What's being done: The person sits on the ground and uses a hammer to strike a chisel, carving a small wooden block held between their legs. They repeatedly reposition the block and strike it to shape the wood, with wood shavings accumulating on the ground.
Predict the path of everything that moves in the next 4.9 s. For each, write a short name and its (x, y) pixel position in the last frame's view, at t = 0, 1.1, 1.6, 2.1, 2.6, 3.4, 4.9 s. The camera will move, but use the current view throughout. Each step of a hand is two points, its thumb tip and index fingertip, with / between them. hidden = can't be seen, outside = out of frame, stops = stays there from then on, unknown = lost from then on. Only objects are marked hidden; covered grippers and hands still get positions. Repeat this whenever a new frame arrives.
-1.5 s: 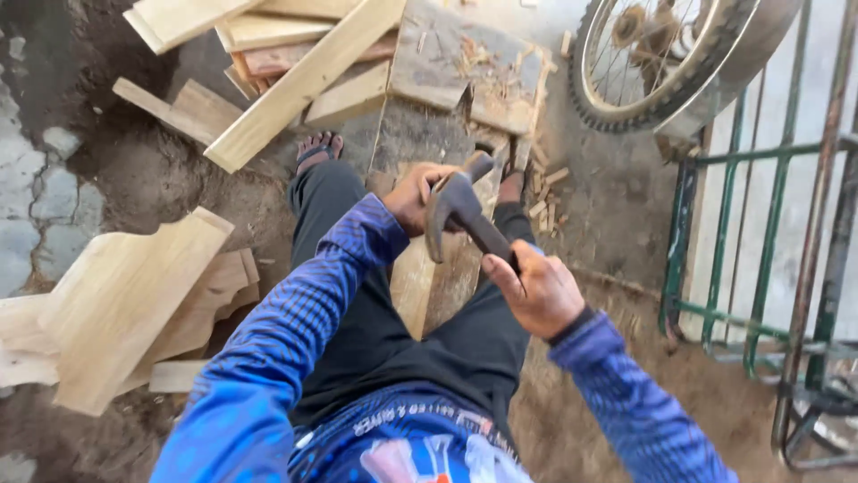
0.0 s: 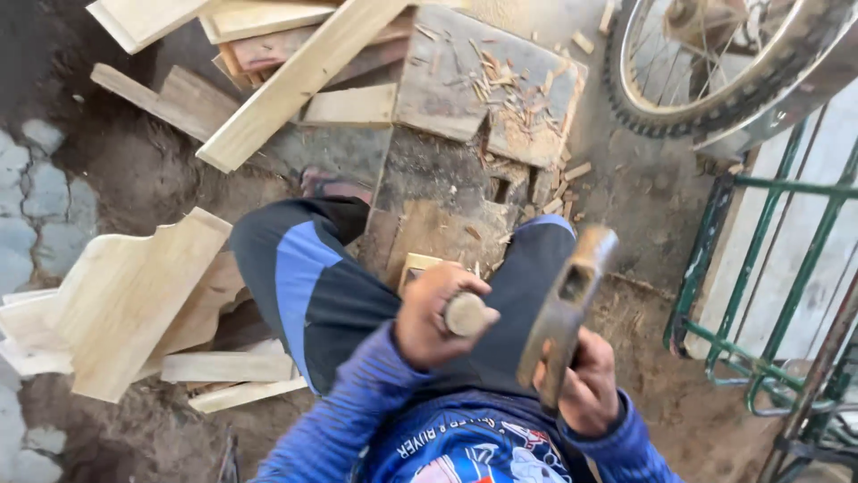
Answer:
claw hammer: (566, 315) (526, 348) (571, 359) (621, 363) (571, 351) (667, 384) (607, 402)
wooden-handled chisel: (459, 309) (443, 300) (463, 304) (461, 308) (459, 311) (542, 295) (460, 285)
left hand: (493, 317)/(482, 293) (488, 318)/(479, 304) (512, 321)/(495, 310) (511, 327)/(494, 311) (506, 324)/(490, 308) (575, 345)/(582, 320) (500, 300)/(484, 281)
right hand: (546, 365)/(544, 358) (543, 387)/(546, 382) (578, 389)/(556, 387) (629, 396)/(603, 379) (578, 382)/(566, 371) (662, 406)/(610, 402) (619, 418)/(561, 410)

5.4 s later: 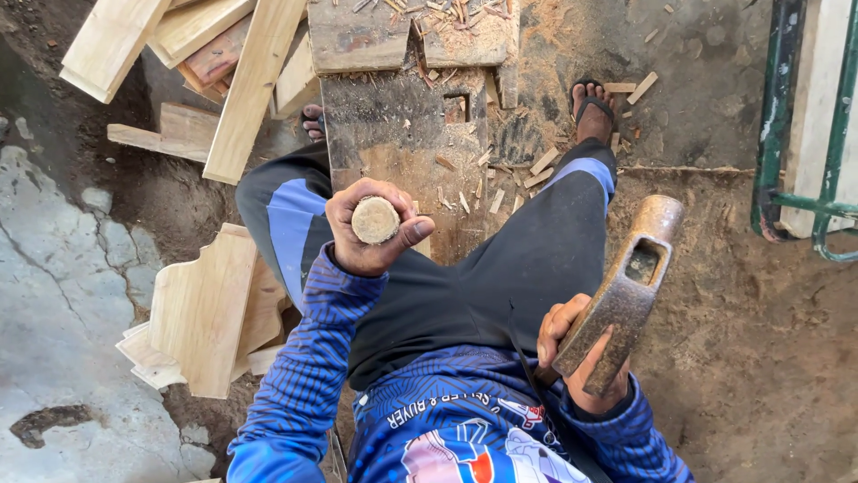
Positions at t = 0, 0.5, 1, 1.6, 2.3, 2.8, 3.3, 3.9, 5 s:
claw hammer: (610, 309) (599, 302) (496, 263) (469, 250) (468, 248) (466, 249) (475, 239) (486, 253) (488, 273)
wooden-handled chisel: (375, 223) (401, 225) (420, 236) (421, 230) (420, 230) (418, 231) (426, 225) (427, 235) (435, 237)
left hand: (427, 225)/(403, 210) (449, 229)/(427, 214) (448, 232)/(442, 219) (457, 267)/(457, 232) (456, 267)/(458, 231) (454, 268)/(454, 230) (464, 263)/(464, 225) (461, 263)/(464, 233) (461, 264)/(457, 238)
right hand: (615, 330)/(559, 331) (593, 336)/(555, 328) (522, 314)/(525, 322) (491, 292)/(509, 304) (496, 289)/(513, 304) (493, 288)/(511, 304) (502, 278)/(514, 298) (513, 302)/(522, 311) (503, 311)/(534, 312)

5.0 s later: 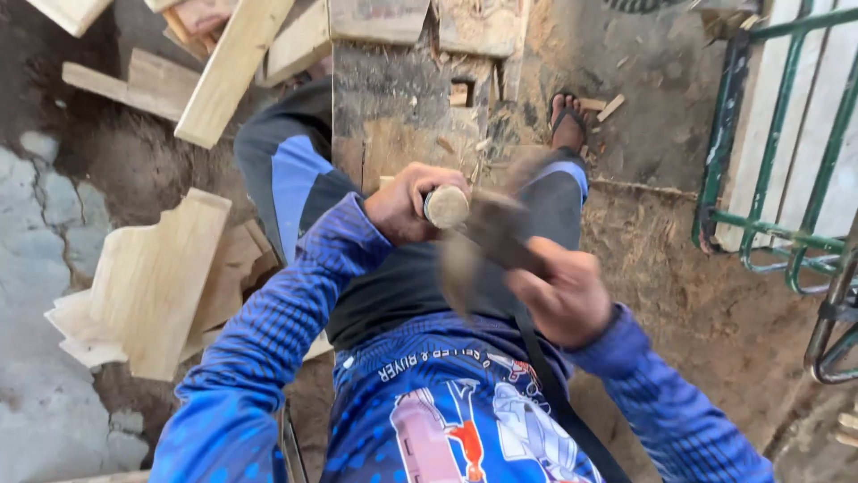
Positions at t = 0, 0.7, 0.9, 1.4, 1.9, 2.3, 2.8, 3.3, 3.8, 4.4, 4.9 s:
claw hammer: (496, 241) (478, 200) (515, 194) (623, 224) (615, 187) (613, 165) (606, 156) (605, 151) (645, 105) (610, 227) (547, 228)
wooden-handled chisel: (441, 207) (435, 182) (435, 150) (448, 146) (421, 133) (417, 128) (416, 125) (417, 124) (420, 124) (409, 149) (405, 173)
left hand: (464, 236)/(463, 210) (461, 218)/(472, 184) (464, 172)/(466, 131) (493, 154)/(487, 130) (465, 121)/(446, 105) (457, 116)/(437, 96) (456, 104)/(435, 95) (458, 106)/(435, 90) (458, 111)/(435, 95) (451, 138)/(430, 122) (442, 166)/(428, 150)
right hand: (511, 275)/(534, 283) (499, 234)/(516, 256) (528, 224)/(514, 249) (638, 231)/(582, 256) (637, 187)/(580, 228) (635, 163)/(580, 214) (622, 159)/(577, 209) (621, 150)/(576, 205) (593, 197)/(582, 184) (548, 226)/(554, 243) (560, 258)/(563, 257)

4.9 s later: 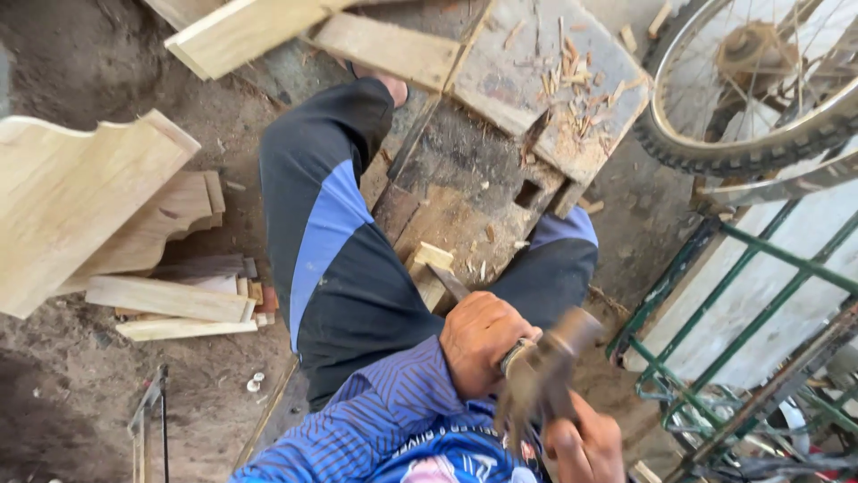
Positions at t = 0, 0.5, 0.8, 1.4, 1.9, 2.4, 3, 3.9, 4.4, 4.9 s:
claw hammer: (550, 382) (636, 415) (638, 416) (652, 421) (647, 424) (650, 420) (655, 414) (691, 363) (702, 306) (733, 249)
wooden-handled chisel: (485, 327) (551, 336) (516, 322) (527, 313) (513, 317) (510, 319) (509, 320) (630, 409) (645, 358) (678, 335)
small wooden block with tenon ends: (428, 272) (428, 272) (428, 272) (428, 272) (428, 272) (428, 272) (428, 272) (428, 272) (428, 272) (440, 238)
left hand: (530, 349)/(527, 331) (579, 386)/(583, 373) (567, 349)/(562, 335) (575, 341)/(570, 321) (558, 338)/(554, 324) (559, 347)/(560, 328) (557, 342)/(552, 326) (691, 475)/(678, 477) (528, 303)/(511, 236) (455, 263)/(434, 211)
right hand: (560, 432)/(549, 410) (626, 442)/(571, 425) (628, 442)/(578, 433) (656, 455)/(594, 436) (572, 452)/(562, 449) unknown

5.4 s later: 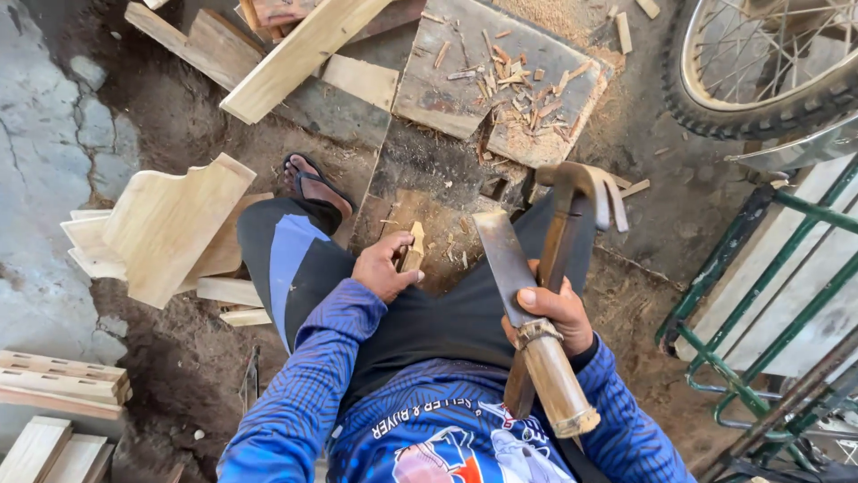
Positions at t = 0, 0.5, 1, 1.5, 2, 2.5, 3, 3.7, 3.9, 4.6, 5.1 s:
claw hammer: (558, 248) (519, 255) (557, 268) (593, 302) (601, 318) (645, 382) (593, 378) (582, 377) (789, 443) (724, 433) (582, 375)
wooden-handled chisel: (534, 326) (526, 313) (470, 327) (472, 326) (473, 329) (449, 336) (442, 335) (443, 333) stops
small wooden block with tenon ends: (410, 251) (409, 272) stops
left hand: (417, 271)/(409, 235) (491, 360)/(460, 272) (526, 367)/(513, 345) (517, 372)/(512, 347) (514, 372)/(509, 349) (492, 373)/(480, 352) (487, 382)/(472, 359) (489, 379)/(473, 359) (487, 374)/(472, 353) (489, 369)/(474, 353) (488, 363)/(473, 349)
right hand: (526, 292)/(523, 288) (509, 276)/(509, 293) (543, 278)/(539, 298) (582, 326)/(572, 347) (591, 351)/(579, 363) (639, 421)/(604, 401) (596, 425)/(586, 398) (581, 415)/(590, 399) (628, 427)/(646, 425) (597, 426)/(605, 405) (549, 390)/(568, 380)

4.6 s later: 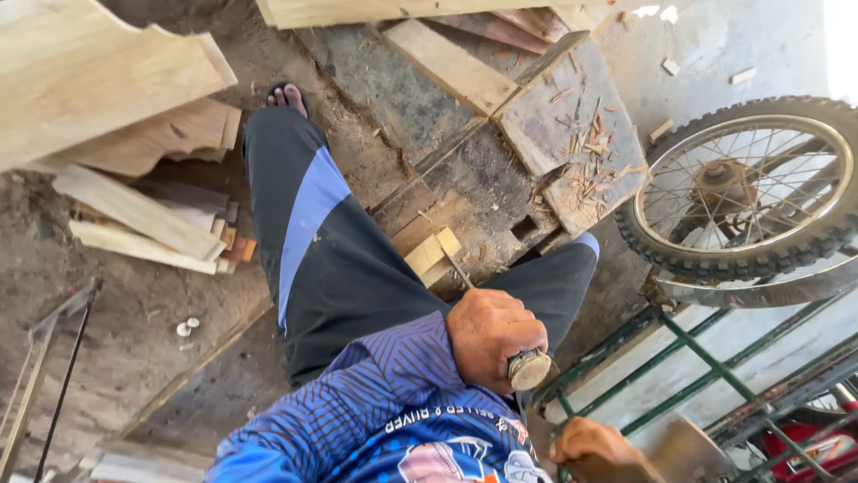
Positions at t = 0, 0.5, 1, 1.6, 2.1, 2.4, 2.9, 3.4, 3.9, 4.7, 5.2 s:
claw hammer: (670, 459) (564, 397) (570, 409) (540, 387) (697, 334) (648, 296) (638, 316) (626, 321) (605, 369) (545, 435) (542, 423)
wooden-handled chisel: (495, 322) (494, 321) (492, 318) (492, 321) (612, 367) (586, 347) (581, 359) (568, 365) (536, 392) (471, 449) (472, 455)
small wooden block with tenon ends: (432, 256) (432, 256) (432, 256) (432, 256) (432, 256) (432, 256) (411, 211) (421, 199) (448, 198) (414, 192) (443, 210)
left hand: (534, 371)/(529, 352) (534, 365)/(528, 348) (529, 362)/(529, 345) (533, 369)/(531, 347) (667, 411)/(649, 415) (604, 363)/(620, 350) (417, 240)/(408, 181) (428, 225)/(401, 169) (440, 193)/(372, 119) (429, 205)/(422, 126) (417, 248)/(448, 170)
right hand: (563, 444)/(563, 427) (534, 404)/(542, 400) (539, 419)/(542, 410) (538, 429)/(525, 417) (657, 459)/(616, 445) (608, 335)/(592, 333) (598, 336)/(587, 327) (583, 345)/(567, 336) (556, 374)/(547, 361) (495, 437)/(497, 421) (500, 439)/(495, 424)

